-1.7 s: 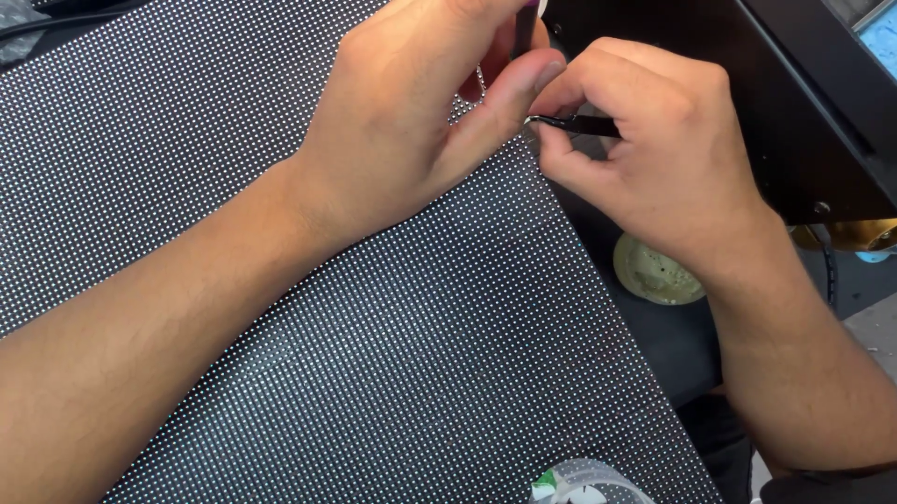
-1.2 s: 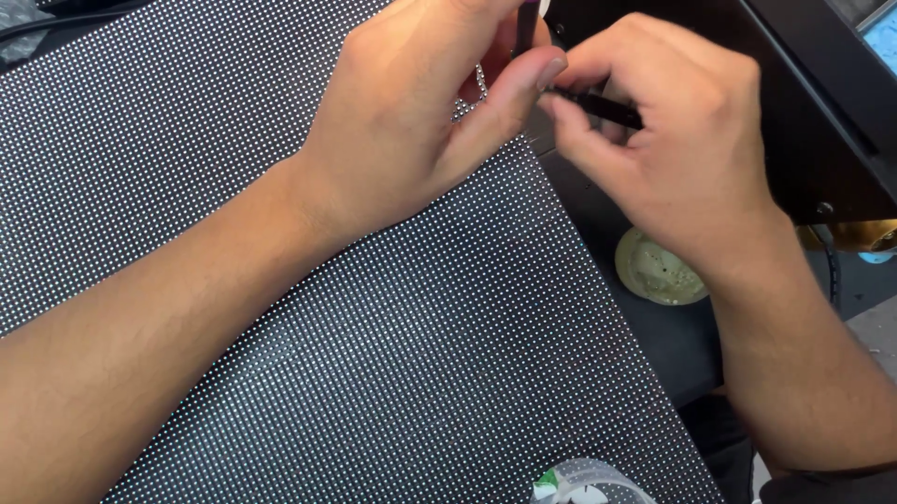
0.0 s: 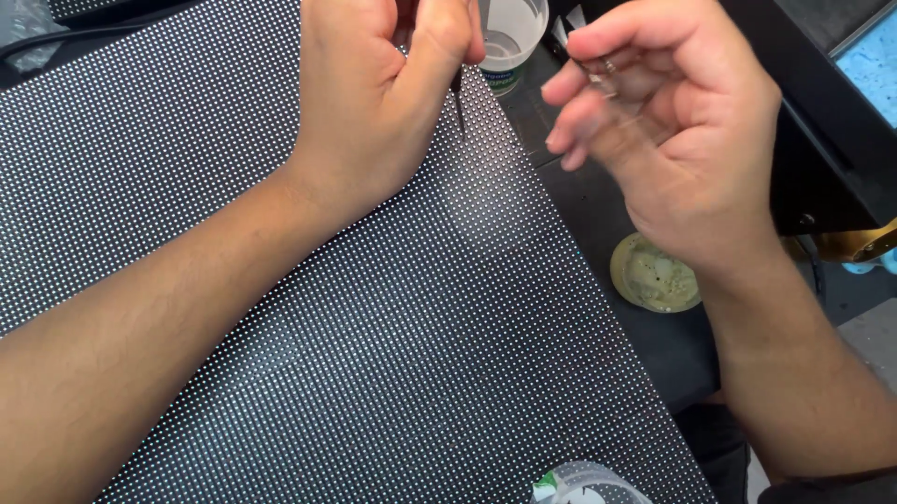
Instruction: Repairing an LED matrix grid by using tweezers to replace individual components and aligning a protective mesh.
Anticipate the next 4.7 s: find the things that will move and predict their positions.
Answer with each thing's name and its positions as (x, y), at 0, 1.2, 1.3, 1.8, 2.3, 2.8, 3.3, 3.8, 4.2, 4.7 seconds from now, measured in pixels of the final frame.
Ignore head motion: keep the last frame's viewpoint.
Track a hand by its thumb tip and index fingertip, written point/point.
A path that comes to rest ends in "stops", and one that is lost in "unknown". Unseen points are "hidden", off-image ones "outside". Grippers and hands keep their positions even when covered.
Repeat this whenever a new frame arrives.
black curved tweezers: (586, 64) (618, 92) (617, 93) (634, 73) (693, 20) outside (751, 3) (658, 65) (650, 80) (644, 40)
small screwdriver with magenta cap: (455, 73) hidden hidden outside (493, 73) (473, 74) (459, 48) outside outside hidden
left hand: outside/(468, 68) outside/(435, 72) outside/(436, 73) outside/(437, 57) (520, 90)/(552, 67) (534, 81)/(548, 56) (526, 38)/(531, 38) outside outside (555, 19)/(507, 145)
right hand: (567, 93)/(585, 48) (544, 133)/(531, 126) (545, 132)/(530, 127) (551, 110)/(539, 107) (592, 57)/(582, 45) (623, 40)/(599, 30) (628, 38)/(618, 23) (608, 66)/(590, 61) (594, 75)/(586, 77) (578, 70)/(574, 61)

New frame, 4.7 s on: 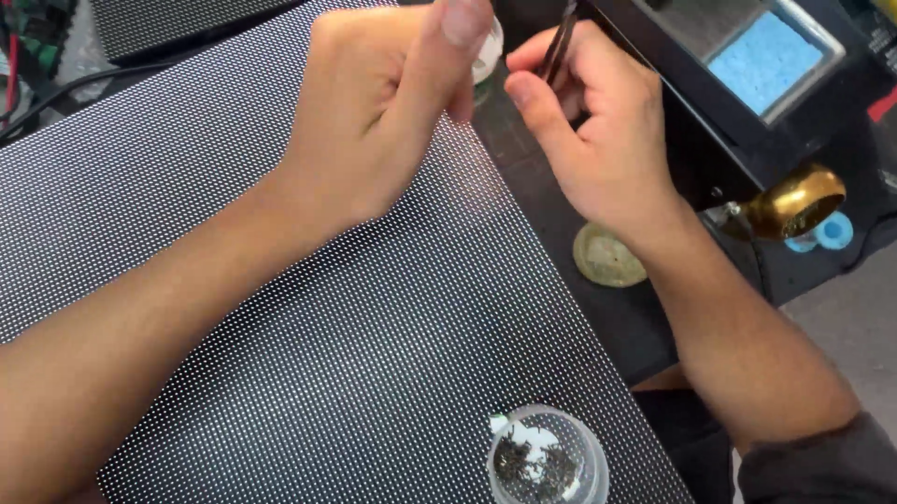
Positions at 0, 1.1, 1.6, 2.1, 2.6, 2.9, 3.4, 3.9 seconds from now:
black curved tweezers: (558, 49) (509, 144) (523, 173) (538, 200) (552, 228) stops
small screwdriver with magenta cap: hidden (407, 24) (427, 14) (459, 7) (362, 333) (269, 409) outside outside
left hand: (463, 32)/(454, 128) (410, 34)/(420, 13) (439, 18)/outside (439, 39)/outside (376, 313)/(388, 282) (283, 411)/(276, 359) outside/(221, 423) outside
right hand: (518, 75)/(516, 69) (511, 183)/(508, 141) (514, 191)/(515, 148) (498, 158)/(516, 129) (529, 160)/(571, 170) (800, 406)/(801, 373) outside (861, 198)/outside

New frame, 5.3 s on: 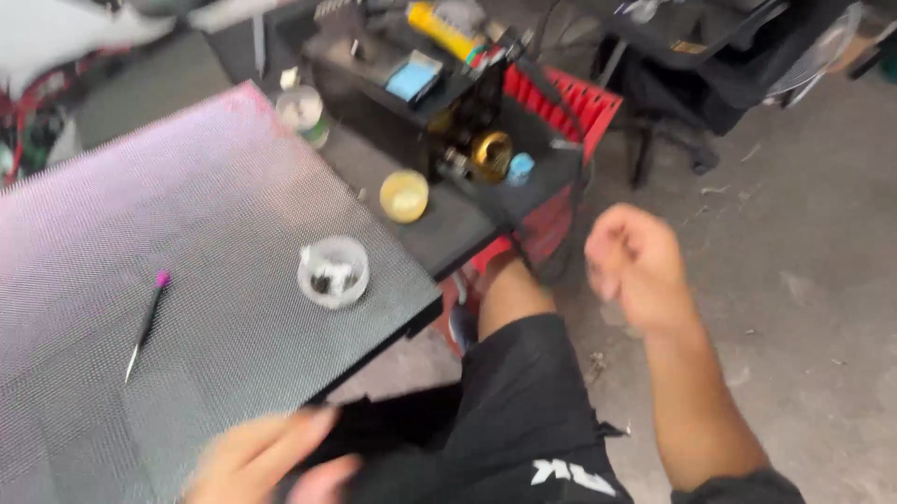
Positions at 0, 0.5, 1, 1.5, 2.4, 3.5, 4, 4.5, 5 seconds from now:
black protective mesh piece: hidden (446, 367) (439, 384) (430, 440) (425, 444) (413, 431) (215, 165) (255, 123) (266, 127)
left hand: (329, 464)/(320, 421) (440, 413)/(430, 374) (420, 427)/(417, 400) (387, 440)/(394, 441) (376, 459)/(385, 459) (405, 467)/(358, 417) (224, 188)/(160, 114) (256, 126)/(235, 84) (262, 129)/(241, 93)
right hand: (586, 234)/(599, 250) (486, 379)/(506, 390) (476, 397)/(478, 380) (474, 438)/(465, 402) (472, 451)/(465, 411) (439, 430)/(444, 423) (360, 151)/(361, 168) (339, 149)/(324, 128) (322, 175)/(305, 129)

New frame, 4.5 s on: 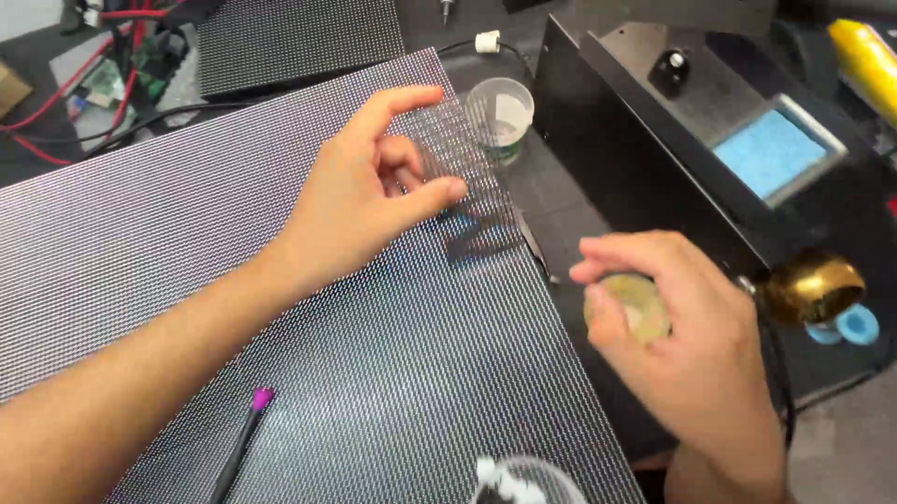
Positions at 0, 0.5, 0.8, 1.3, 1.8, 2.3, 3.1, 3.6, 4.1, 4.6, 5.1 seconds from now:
left hand: (462, 189)/(445, 99) (465, 189)/(447, 108) (465, 194)/(448, 115) (463, 199)/(445, 116) (462, 196)/(444, 114) (463, 197)/(441, 120) (464, 203)/(438, 122) (464, 206)/(439, 121) (465, 209)/(440, 122) (468, 213)/(445, 129) (468, 215)/(462, 155)
right hand: (600, 291)/(588, 247) (540, 300)/(542, 220) (532, 299)/(538, 226) (531, 304)/(536, 232) (530, 308)/(544, 229) (529, 313)/(545, 231) (527, 318)/(544, 232) (507, 343)/(516, 255) (516, 335)/(501, 263) stops

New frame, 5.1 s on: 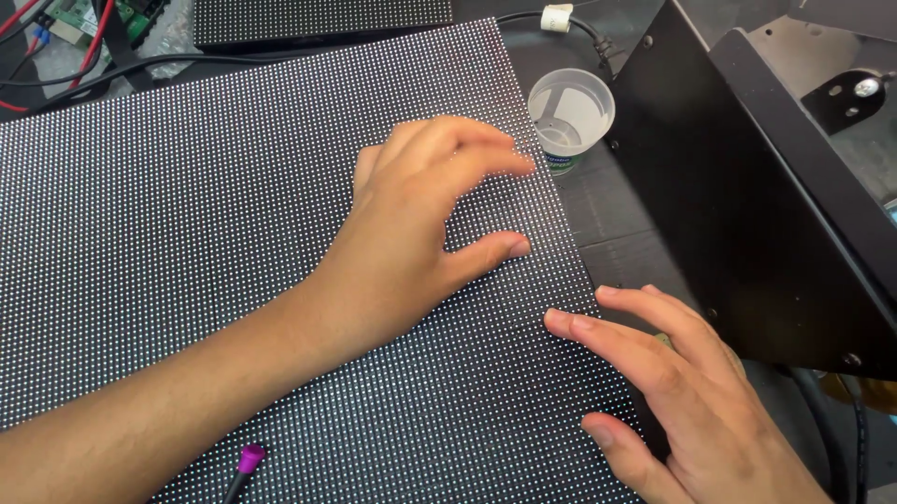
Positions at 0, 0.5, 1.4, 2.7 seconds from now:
black protective mesh piece: (519, 224) (520, 240) (536, 255) (536, 255)
left hand: (529, 248)/(531, 170) (541, 301)/(537, 213) (549, 315)/(568, 206) (531, 325)/(570, 218)
right hand: (587, 423)/(568, 325) (584, 421)/(570, 337) (600, 411)/(592, 355) (597, 411)/(587, 343)

